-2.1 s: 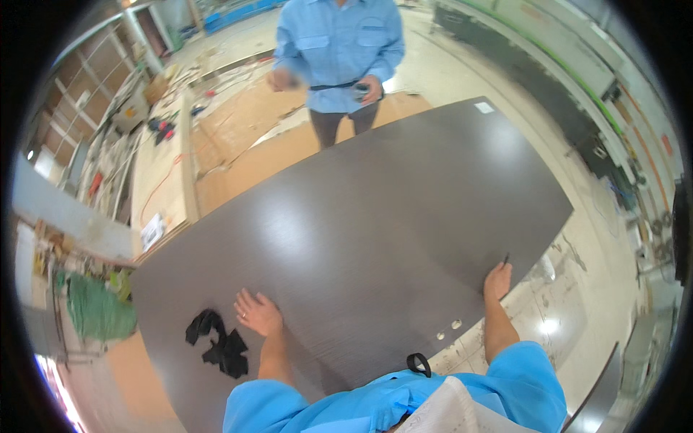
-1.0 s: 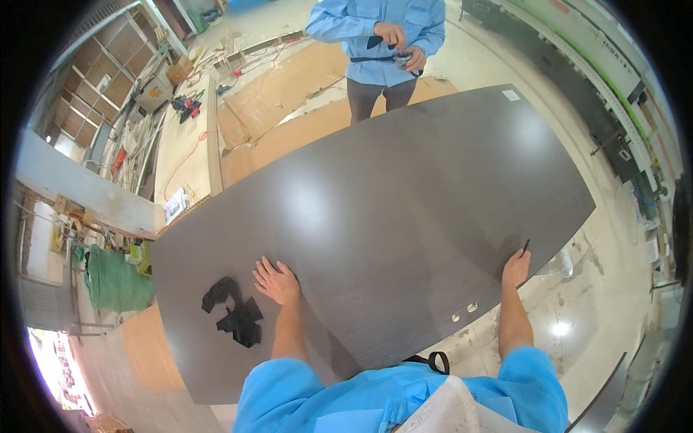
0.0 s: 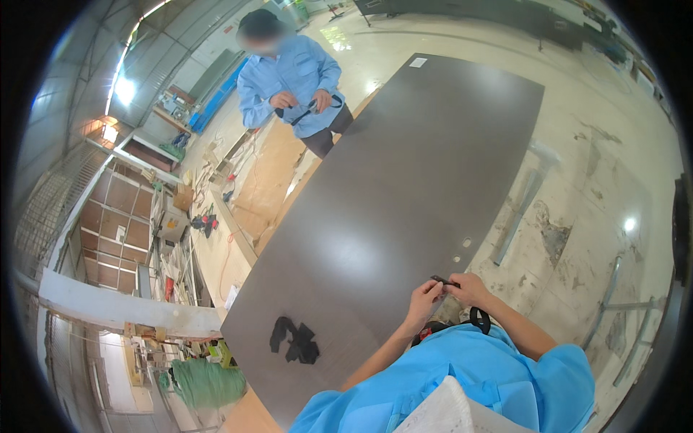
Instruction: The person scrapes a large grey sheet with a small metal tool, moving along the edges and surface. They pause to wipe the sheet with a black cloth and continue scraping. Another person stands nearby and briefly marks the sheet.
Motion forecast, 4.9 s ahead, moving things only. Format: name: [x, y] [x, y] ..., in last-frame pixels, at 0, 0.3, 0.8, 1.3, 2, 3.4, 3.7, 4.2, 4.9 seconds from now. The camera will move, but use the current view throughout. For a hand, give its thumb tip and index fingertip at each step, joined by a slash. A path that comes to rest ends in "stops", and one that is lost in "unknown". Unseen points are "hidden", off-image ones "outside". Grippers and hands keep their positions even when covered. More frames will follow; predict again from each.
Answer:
small metal scraper blade: [442, 280] [451, 294] [468, 290] [487, 264] [507, 230] [374, 361] [453, 281] [416, 327] [365, 377]
left hand: [440, 283]/[444, 285] [455, 296]/[453, 300] [459, 306]/[458, 309] [458, 306]/[510, 309] [487, 383]/[576, 361] outside [387, 364]/[393, 357] [342, 348]/[333, 333] [336, 358]/[332, 344]
right hand: [447, 288]/[451, 288] [455, 304]/[459, 300] [468, 301]/[470, 305] [487, 271]/[489, 270] [505, 237]/[509, 240] [387, 369]/[379, 358] [453, 292]/[451, 285] [498, 215]/[500, 218] [368, 387]/[367, 375]

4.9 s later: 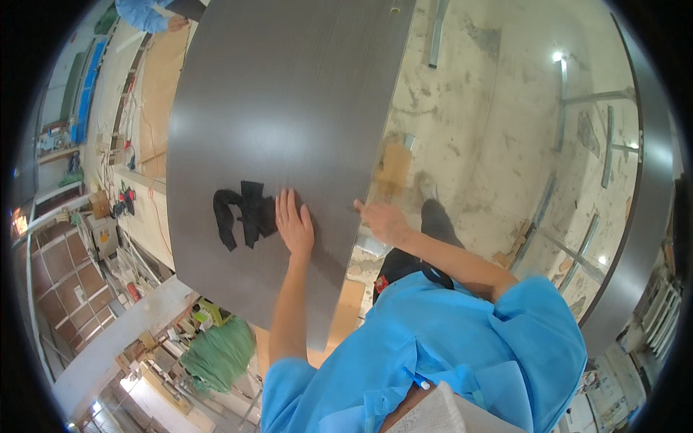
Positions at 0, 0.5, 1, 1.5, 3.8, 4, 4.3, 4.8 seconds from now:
small metal scraper blade: [354, 209] [372, 161] [390, 113] [344, 256] [337, 283] [326, 319] [332, 303] [396, 75]
left hand: [305, 203]/[291, 188] [305, 214]/[291, 198] [307, 204]/[293, 189] [294, 245]/[283, 232] unknown
right hand: [364, 221]/[355, 204] [419, 21]/[422, 21] [396, 125]/[390, 116] [364, 261]/[349, 249] [340, 296]/[337, 286] [333, 326]/[327, 318] [336, 311]/[331, 303] [397, 88]/[399, 82]

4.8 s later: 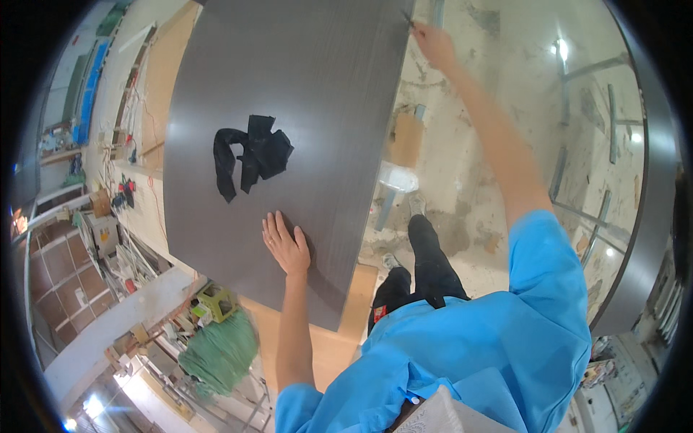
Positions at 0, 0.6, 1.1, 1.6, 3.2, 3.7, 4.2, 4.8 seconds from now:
small metal scraper blade: [408, 19] [386, 118] [336, 308] [409, 39] [352, 269] [367, 307] [349, 303] [478, 307]
right hand: [410, 30]/[412, 28] [389, 129]/[383, 117] [347, 318]/[334, 309] [409, 53]/[411, 50] [355, 281]/[351, 271] [370, 314]/[372, 309] [354, 313]/[357, 306] [469, 311]/[466, 313]

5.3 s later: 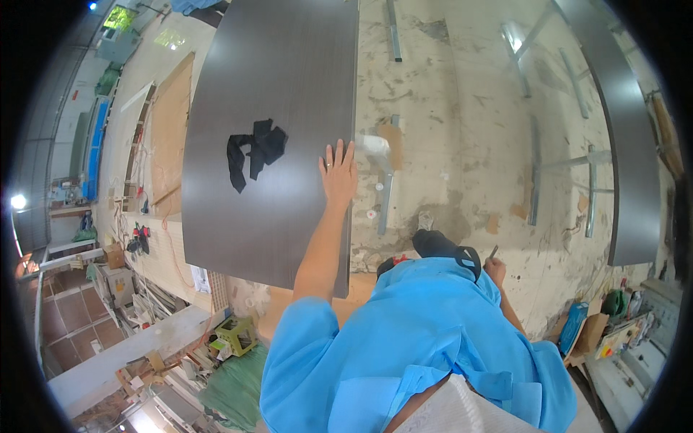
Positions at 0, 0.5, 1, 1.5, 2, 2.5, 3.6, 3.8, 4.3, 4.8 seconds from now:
small metal scraper blade: [493, 252] [497, 147] [481, 99] [502, 110] [491, 29] outside outside outside outside outside
black cloth: [257, 152] [257, 152] [257, 155] [327, 81] outside outside outside outside outside outside
left hand: [353, 161]/[351, 142] [356, 130]/[352, 111] [262, 146]/[240, 147] [355, 88]/[338, 78] [355, 4]/outside outside outside outside outside outside
right hand: [488, 257]/[487, 264] [492, 153]/[493, 159] [480, 107]/[484, 111] [498, 113]/[500, 122] [487, 32]/[489, 37] outside outside outside outside outside

